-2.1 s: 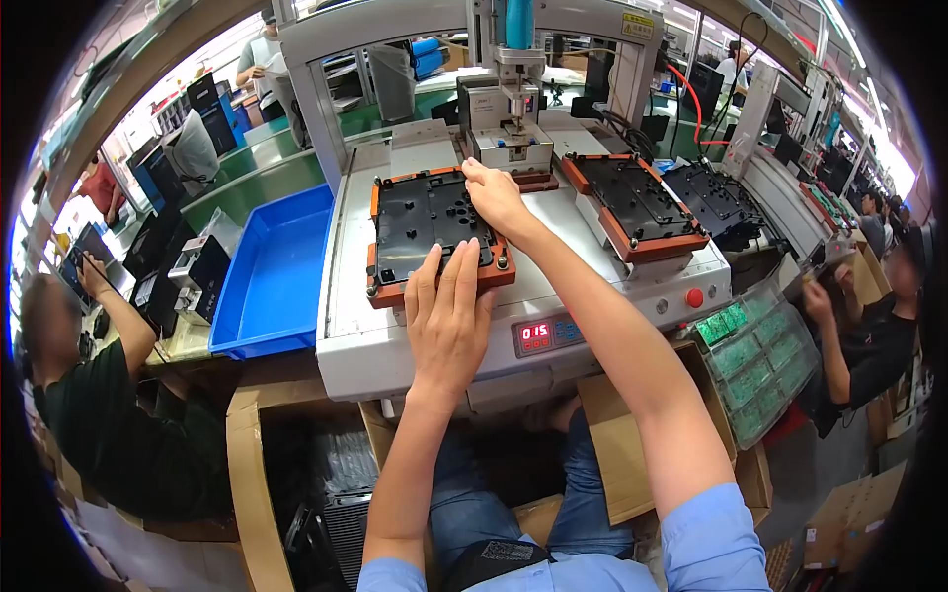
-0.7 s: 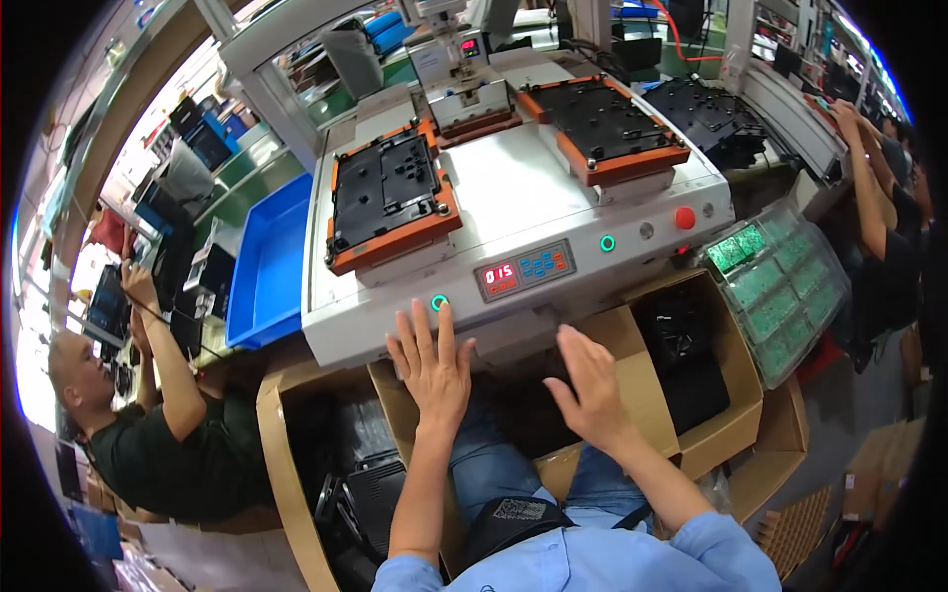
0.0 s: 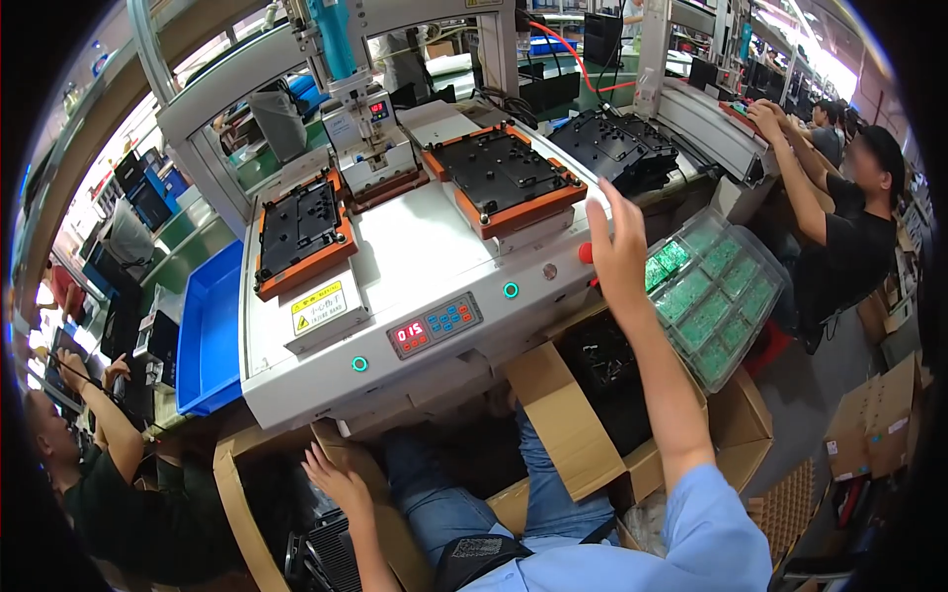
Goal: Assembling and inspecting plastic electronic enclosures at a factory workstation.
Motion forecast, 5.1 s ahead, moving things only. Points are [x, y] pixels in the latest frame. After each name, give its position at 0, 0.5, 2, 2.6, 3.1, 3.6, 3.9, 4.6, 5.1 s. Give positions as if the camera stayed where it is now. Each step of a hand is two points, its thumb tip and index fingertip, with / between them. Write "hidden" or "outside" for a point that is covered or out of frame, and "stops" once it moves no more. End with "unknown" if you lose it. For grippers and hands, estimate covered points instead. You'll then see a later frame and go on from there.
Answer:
black plastic enclosure panel: [501, 167] [501, 167] [522, 138] [667, 130] [636, 135] stops
left hand: [342, 458]/[314, 445] [348, 477]/[320, 460] [348, 472]/[327, 458] [345, 477]/[324, 467] [344, 475]/[322, 467] [346, 469]/[325, 463] [342, 466]/[336, 458] [308, 471]/[319, 458] [324, 462]/[329, 451]
right hand: [595, 205]/[605, 183] [523, 125]/[534, 131] [576, 136]/[568, 140] [695, 144]/[692, 150] [659, 144]/[668, 147] [669, 215]/[666, 205] [600, 371]/[597, 360] [549, 388]/[554, 369] [549, 386]/[554, 369]

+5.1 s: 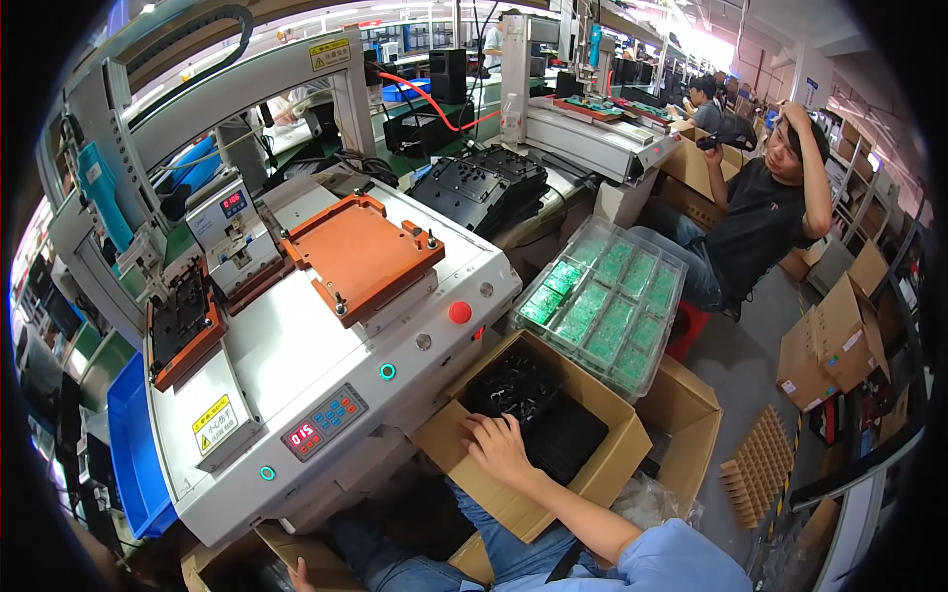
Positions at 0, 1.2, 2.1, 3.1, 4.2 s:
black plastic enclosure panel: hidden outside hidden hidden [442, 515]
left hand: [286, 559]/[287, 547] [304, 556]/[301, 549] [240, 586]/[224, 579] outside [446, 538]/[415, 515]
right hand: [470, 441]/[470, 423] [482, 430]/[476, 413] [473, 440]/[471, 423] [471, 440]/[473, 424] [465, 505]/[464, 489]

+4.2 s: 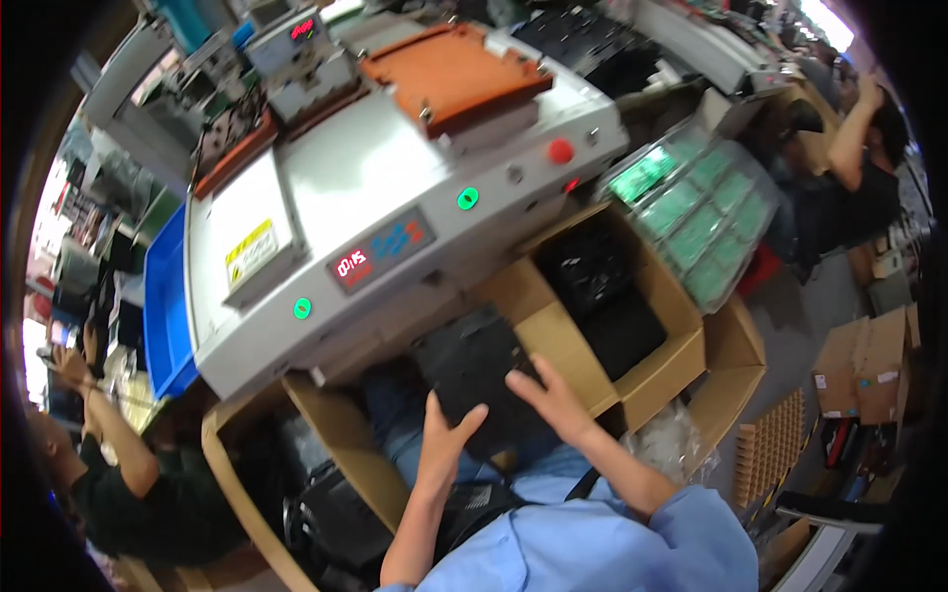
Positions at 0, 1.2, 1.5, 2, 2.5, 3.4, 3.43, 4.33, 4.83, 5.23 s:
black plastic enclosure panel: [483, 382] [496, 384] [479, 443] [467, 404] [481, 391] [481, 392] [481, 391] [283, 456] [280, 451] [286, 443]
left hand: [485, 409]/[458, 376] [491, 416]/[468, 386] [444, 398]/[469, 382] [438, 407]/[430, 381] [452, 400]/[447, 376] [465, 407]/[456, 376] [464, 407]/[455, 375] [287, 464]/[292, 451] [291, 465]/[290, 446] [285, 454]/[296, 444]
right hand: [514, 376]/[516, 358] [524, 389]/[521, 369] [527, 432]/[506, 438] [598, 263]/[594, 251] [609, 243]/[607, 238] [520, 367]/[513, 364] [519, 367]/[512, 365] [578, 350]/[578, 345] [570, 361]/[578, 361] [602, 342]/[610, 338]

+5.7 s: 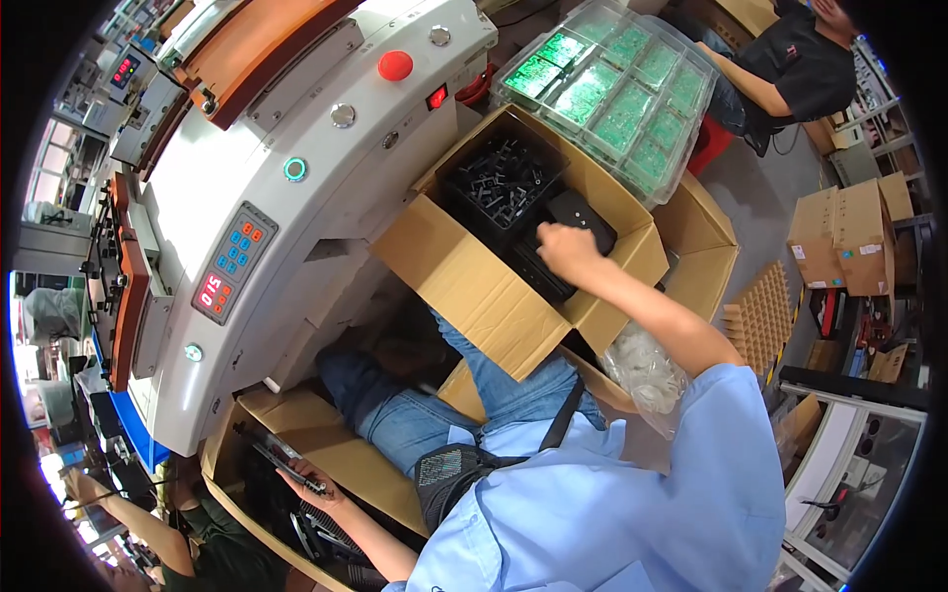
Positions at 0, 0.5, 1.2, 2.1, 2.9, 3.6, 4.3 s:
black plastic enclosure panel: [281, 457] [286, 458] [283, 455] [305, 457] [309, 440] [295, 454] [296, 454]
small black cover plate with holes: [582, 223] [582, 223] [582, 223] [582, 223] [582, 223] [560, 262] [579, 208]
left hand: [277, 473]/[287, 462] [278, 471]/[288, 462] [279, 470]/[286, 456] [291, 467]/[295, 452] [290, 462]/[292, 442] [283, 467]/[292, 455] [284, 468]/[293, 455]
right hand: [548, 249]/[549, 235] [524, 263]/[518, 249] [533, 269]/[527, 236] [545, 261]/[539, 234] [525, 257]/[534, 246] [552, 235]/[551, 215] [581, 234]/[593, 186]

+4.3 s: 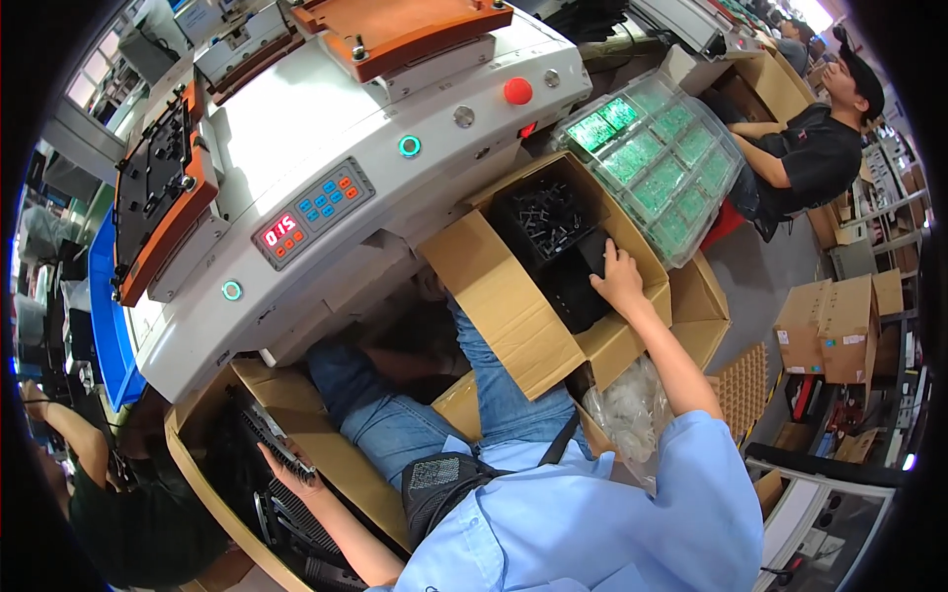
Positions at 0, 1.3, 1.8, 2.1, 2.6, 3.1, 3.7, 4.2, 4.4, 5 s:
black plastic enclosure panel: [271, 435] [391, 404] [343, 220] outside [380, 1] [399, 8] outside stops
small black cover plate with holes: [598, 255] [395, 404] hidden hidden hidden hidden hidden hidden hidden hidden
left hand: [257, 446]/[271, 435] [352, 392]/[364, 371] [343, 384]/[385, 375] [293, 402]/[256, 393] [309, 410]/[275, 393] [311, 408]/[284, 393] [312, 412]/[287, 394] stops
right hand: [592, 279]/[612, 237] [460, 436]/[417, 404] [506, 133]/[497, 133] outside outside outside outside [498, 2]/[505, 4] [498, 4]/[497, 4] [401, 216]/[420, 145]

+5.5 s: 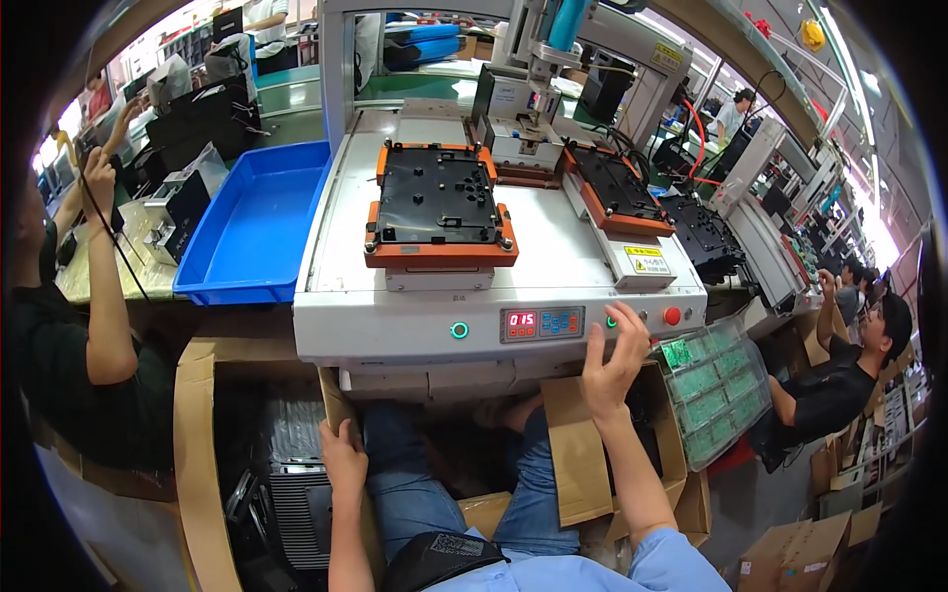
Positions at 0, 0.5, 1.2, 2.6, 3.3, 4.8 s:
black plastic enclosure panel: [436, 197] [436, 197] [436, 197] [632, 244] [728, 226] hidden
left hand: [355, 440]/[347, 424] [359, 441]/[350, 425] [411, 440]/[405, 424] [380, 431]/[372, 412] [364, 425]/[359, 428] [279, 474]/[261, 462]
right hand: [595, 325]/[607, 307] [507, 231]/[511, 212] [477, 142]/[493, 152] [690, 270]/[671, 268] [762, 242]/[753, 240] [478, 505]/[477, 497]

